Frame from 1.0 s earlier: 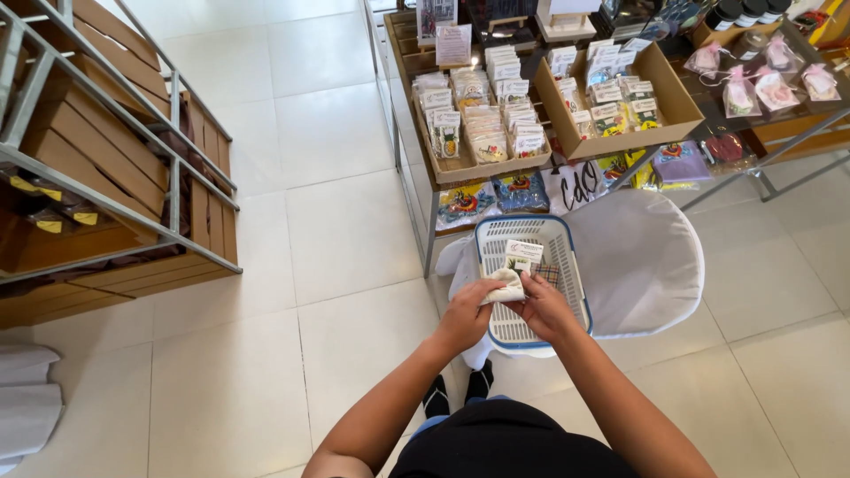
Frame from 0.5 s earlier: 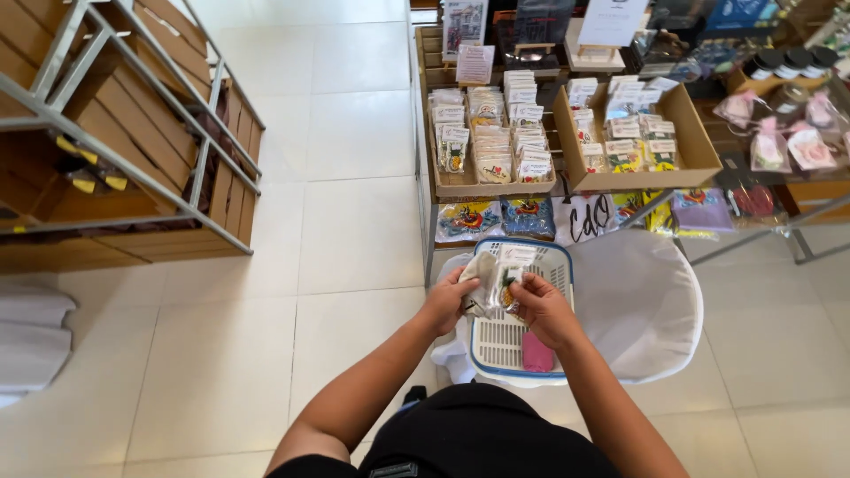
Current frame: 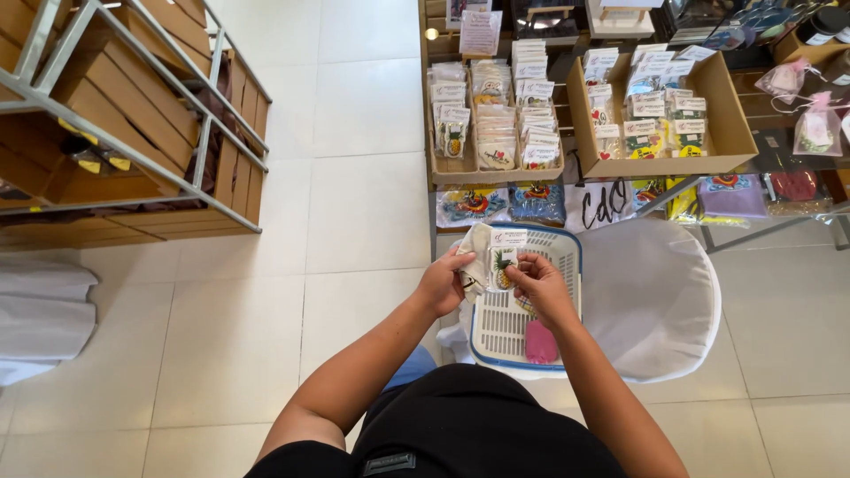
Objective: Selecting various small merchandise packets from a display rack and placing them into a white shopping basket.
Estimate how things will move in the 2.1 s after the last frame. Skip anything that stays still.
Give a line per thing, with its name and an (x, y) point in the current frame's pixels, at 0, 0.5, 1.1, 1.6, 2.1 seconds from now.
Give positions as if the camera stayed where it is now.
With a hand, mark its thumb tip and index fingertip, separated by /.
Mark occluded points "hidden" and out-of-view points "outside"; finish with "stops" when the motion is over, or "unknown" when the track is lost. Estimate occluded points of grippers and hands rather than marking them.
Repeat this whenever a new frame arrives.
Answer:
cream cloth pouch: (474, 256) (427, 162) (413, 144) (417, 151) (417, 151)
pineapple keychain packet: (505, 259) (477, 164) (458, 150) (454, 140) (450, 128)
left hand: (474, 254)/(475, 242) (418, 156)/(416, 149) (405, 141)/(408, 134) (411, 146)/(414, 140) (408, 149)/(409, 140)
right hand: (506, 267)/(514, 259) (483, 177)/(494, 169) (464, 168)/(471, 160) (463, 161)/(468, 151) (471, 175)/(478, 162)

